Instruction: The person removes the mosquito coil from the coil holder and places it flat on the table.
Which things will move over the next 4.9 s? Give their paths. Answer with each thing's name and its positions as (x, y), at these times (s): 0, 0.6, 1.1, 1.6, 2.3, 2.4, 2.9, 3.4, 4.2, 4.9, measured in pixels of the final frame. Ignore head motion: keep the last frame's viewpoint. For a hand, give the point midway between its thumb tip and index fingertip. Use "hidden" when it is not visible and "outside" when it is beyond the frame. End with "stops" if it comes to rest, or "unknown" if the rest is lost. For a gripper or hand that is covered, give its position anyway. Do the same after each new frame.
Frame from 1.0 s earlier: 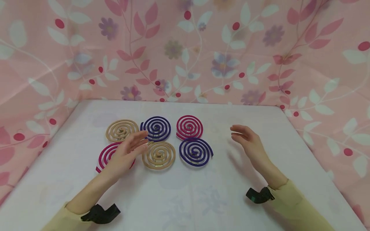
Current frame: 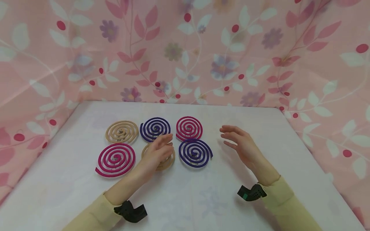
purple mosquito coil: (195, 153) (195, 153) (195, 153) (195, 154) (196, 153) (196, 152) (196, 152) (196, 151) (209, 141) (217, 130)
left hand: (171, 142) (177, 150) (179, 155) (178, 155) (177, 152) (177, 152) (177, 152) (177, 151) (189, 141) (199, 129)
right hand: (223, 130) (217, 136) (213, 141) (211, 143) (210, 143) (209, 143) (210, 142) (211, 142) (223, 133) (232, 123)

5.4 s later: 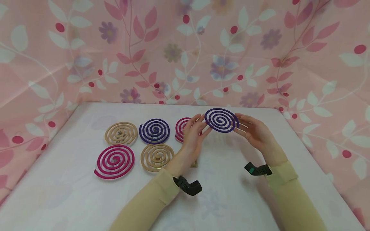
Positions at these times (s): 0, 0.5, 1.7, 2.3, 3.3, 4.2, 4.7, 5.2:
purple mosquito coil: (221, 121) (226, 114) (219, 118) (218, 121) stops
left hand: (201, 118) (206, 114) (205, 114) (209, 118) (210, 121) (210, 119) (209, 117) (196, 102)
right hand: (238, 115) (242, 109) (232, 118) (233, 120) (232, 121) (232, 120) (233, 118) (232, 106)

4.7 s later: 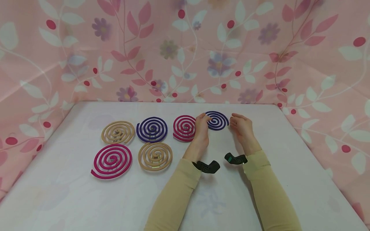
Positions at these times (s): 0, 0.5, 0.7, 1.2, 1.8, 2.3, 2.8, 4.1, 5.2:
left hand: (207, 115) (193, 99) (185, 95) (175, 98) (159, 107) (164, 112) (168, 116) (172, 120) (171, 118)
right hand: (231, 115) (230, 102) (229, 101) (229, 99) (227, 101) (217, 107) (212, 112) (202, 122) (201, 122)

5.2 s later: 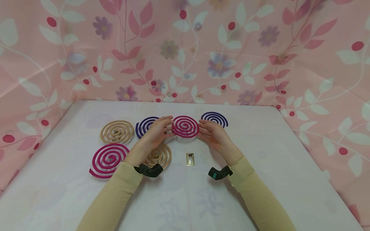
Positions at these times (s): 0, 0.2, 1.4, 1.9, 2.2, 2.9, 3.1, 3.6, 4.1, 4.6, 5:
pink mosquito coil: (186, 126) (186, 126) (190, 122) (193, 123) (199, 126) (215, 137) (216, 139) (220, 141) stops
left hand: (171, 118) (171, 118) (173, 116) (174, 116) (182, 120) (201, 131) (202, 133) (207, 137) stops
right hand: (200, 122) (200, 122) (206, 117) (207, 117) (215, 120) (230, 131) (230, 131) (233, 133) stops

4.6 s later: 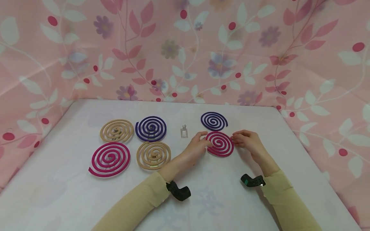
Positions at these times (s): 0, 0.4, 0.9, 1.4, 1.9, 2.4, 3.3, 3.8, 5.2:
left hand: (209, 138) (208, 138) (208, 138) (206, 135) (204, 134) (204, 130) (162, 143) (138, 141) (141, 148)
right hand: (233, 134) (233, 133) (232, 133) (230, 133) (229, 134) (229, 126) (205, 137) (179, 127) (167, 149)

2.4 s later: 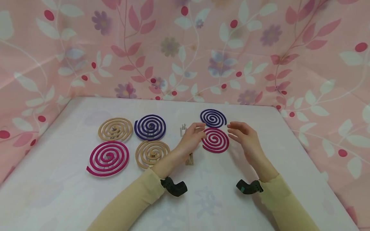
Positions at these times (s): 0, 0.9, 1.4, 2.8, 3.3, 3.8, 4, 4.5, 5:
beige mosquito coil: (153, 155) (153, 155) (153, 155) (153, 156) (153, 155) (153, 155) (153, 154) (154, 152) (159, 146)
left hand: (204, 130) (161, 142) (137, 140) (140, 147) stops
right hand: (230, 126) (206, 137) (179, 127) (167, 148) (167, 150) (166, 149) (166, 149) (168, 146) (175, 139)

